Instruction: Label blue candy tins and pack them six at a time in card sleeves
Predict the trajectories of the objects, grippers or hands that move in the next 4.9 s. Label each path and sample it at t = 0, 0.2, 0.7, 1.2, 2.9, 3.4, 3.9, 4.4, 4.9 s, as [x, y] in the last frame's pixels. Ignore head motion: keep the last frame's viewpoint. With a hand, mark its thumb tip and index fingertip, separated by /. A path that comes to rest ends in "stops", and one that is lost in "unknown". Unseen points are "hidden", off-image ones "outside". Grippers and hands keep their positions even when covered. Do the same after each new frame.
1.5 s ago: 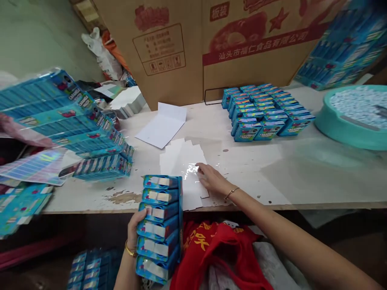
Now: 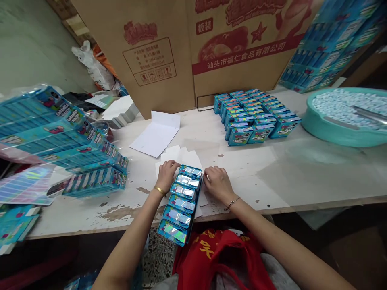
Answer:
card tray of six blue candy tins: [181, 205] [182, 205] [184, 206] [183, 208] [173, 219] [184, 187] [178, 188] [112, 191] [87, 179]
clear plastic sleeve: [195, 161] [197, 156] [199, 163] [196, 164] [172, 216] [184, 186] [177, 187] [113, 191] [87, 178]
left hand: [178, 172]/[180, 168] [179, 167]/[179, 170] [177, 173]/[176, 178] [175, 178]/[175, 184] unknown
right hand: [206, 175]/[204, 176] [205, 169]/[204, 174] [200, 179]/[200, 185] [203, 185]/[206, 188] [203, 220]/[210, 228] [210, 188]/[218, 197] [204, 188]/[214, 196] [118, 187]/[136, 192] [81, 174]/[98, 180]

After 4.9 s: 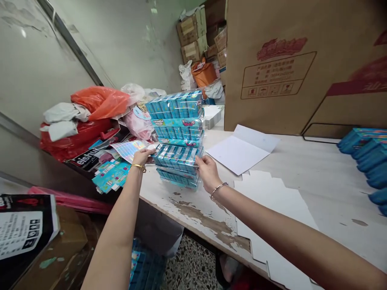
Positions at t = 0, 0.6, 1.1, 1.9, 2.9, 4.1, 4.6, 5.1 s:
card tray of six blue candy tins: [177, 158] [174, 148] stops
clear plastic sleeve: [177, 157] [174, 147] stops
white and blue folding card tray: [284, 222] [284, 222] [304, 221] [324, 246] [330, 236] [326, 226] [314, 216] [324, 217]
left hand: [158, 150]/[150, 153] [214, 178]/[210, 168] [308, 269]/[306, 263] [289, 274]/[297, 275] outside [333, 286]/[313, 235] [341, 286]/[346, 244] [338, 285]/[350, 268]
right hand: [195, 154]/[201, 164] [280, 200]/[274, 192] outside/[327, 245] outside outside [344, 283]/[331, 280] [347, 283]/[333, 281] [381, 275]/outside

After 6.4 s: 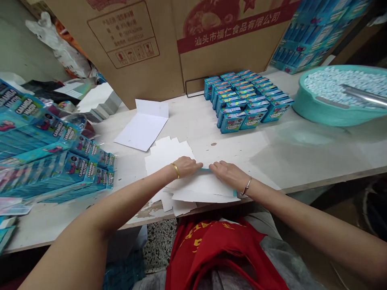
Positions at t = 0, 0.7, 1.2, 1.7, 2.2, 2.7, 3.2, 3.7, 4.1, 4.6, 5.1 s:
white and blue folding card tray: [203, 186] [207, 173] [207, 176] [209, 177] [211, 175] [222, 177] [220, 187] [218, 181] [215, 175] [217, 172] [216, 169]
left hand: [193, 169]/[195, 169] [196, 187]/[197, 184] [198, 189]/[198, 187] [200, 184]/[203, 181] [204, 187]/[207, 175] [212, 192]/[215, 193] [188, 184]/[193, 180] [206, 212]/[213, 203] [212, 203]/[206, 205] [219, 204]/[219, 193] [220, 195]/[217, 185]
right hand: [218, 171]/[213, 172] [219, 164]/[209, 155] [222, 188]/[217, 184] [216, 190]/[223, 191] [220, 186]/[225, 182] [217, 192]/[208, 178] [215, 205]/[208, 201] [224, 206]/[228, 202] [231, 204]/[221, 200] [232, 205]/[222, 194] [227, 200]/[221, 191]

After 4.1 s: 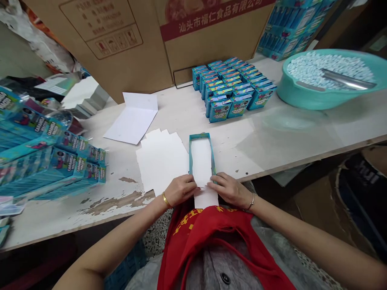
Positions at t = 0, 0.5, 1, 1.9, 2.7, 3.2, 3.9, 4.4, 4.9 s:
white and blue folding card tray: [202, 163] [203, 160] [202, 157] [198, 155] [200, 163] [205, 160] [203, 159] [217, 146] [217, 144]
bunch of three blue candy tins: [219, 109] [219, 109] [219, 109] [219, 109] [219, 109] [219, 109] [219, 109] [219, 109] [219, 99]
left hand: [198, 189]/[194, 192] [205, 188]/[205, 179] [206, 181]/[203, 172] [208, 174]/[206, 170] [203, 153]/[200, 154] [200, 146]/[198, 146] [196, 143]/[195, 144] [220, 113]/[224, 79] [220, 111]/[226, 87]
right hand: [216, 188]/[208, 186] [217, 189]/[208, 179] [213, 185]/[207, 178] [215, 171]/[208, 163] [216, 167]/[208, 163] [222, 160]/[215, 158] [218, 154]/[213, 155] [231, 157]/[229, 144] [231, 155]/[228, 144]

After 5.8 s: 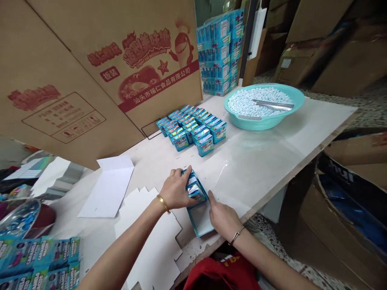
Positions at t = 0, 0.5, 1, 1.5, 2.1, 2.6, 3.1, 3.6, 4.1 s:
white and blue folding card tray: [199, 211] [193, 200] [194, 199] [186, 172] [196, 206] [195, 203] stops
bunch of three blue candy tins: [194, 188] [186, 174] stops
bunch of three blue candy tins: [204, 142] [204, 142] [206, 141] [200, 206] [196, 205] stops
clear plastic sleeve: hidden hidden hidden hidden hidden [241, 169] [241, 169] [238, 185] [238, 185]
left hand: [197, 202]/[192, 168] [212, 151]/[201, 123] [210, 149]/[208, 125] [197, 240]/[174, 172] [195, 228]/[199, 191] [213, 226]/[205, 189] [266, 266]/[263, 234] [245, 209]/[232, 196] [240, 199]/[243, 202]
right hand: [216, 209]/[211, 191] [212, 204]/[206, 188] [211, 202]/[205, 187] [210, 209]/[203, 197] [214, 211]/[202, 193] [227, 193]/[225, 187] [234, 189]/[236, 185] [241, 186]/[244, 191] [240, 194]/[237, 177]

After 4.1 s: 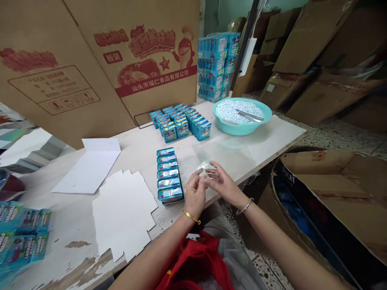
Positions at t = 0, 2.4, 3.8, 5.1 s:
white and blue folding card tray: [171, 183] outside outside [118, 264]
bunch of three blue candy tins: [167, 159] outside [113, 264] [114, 229]
bunch of three blue candy tins: [169, 186] outside outside [115, 283]
clear plastic sleeve: [207, 167] [127, 215] [125, 206] [121, 198]
left hand: [206, 176]/[209, 181] outside outside/[109, 253] [94, 240]/[104, 226]
right hand: [208, 175]/[209, 164] [142, 217]/[132, 217] [138, 221]/[139, 226] [145, 207]/[139, 207]

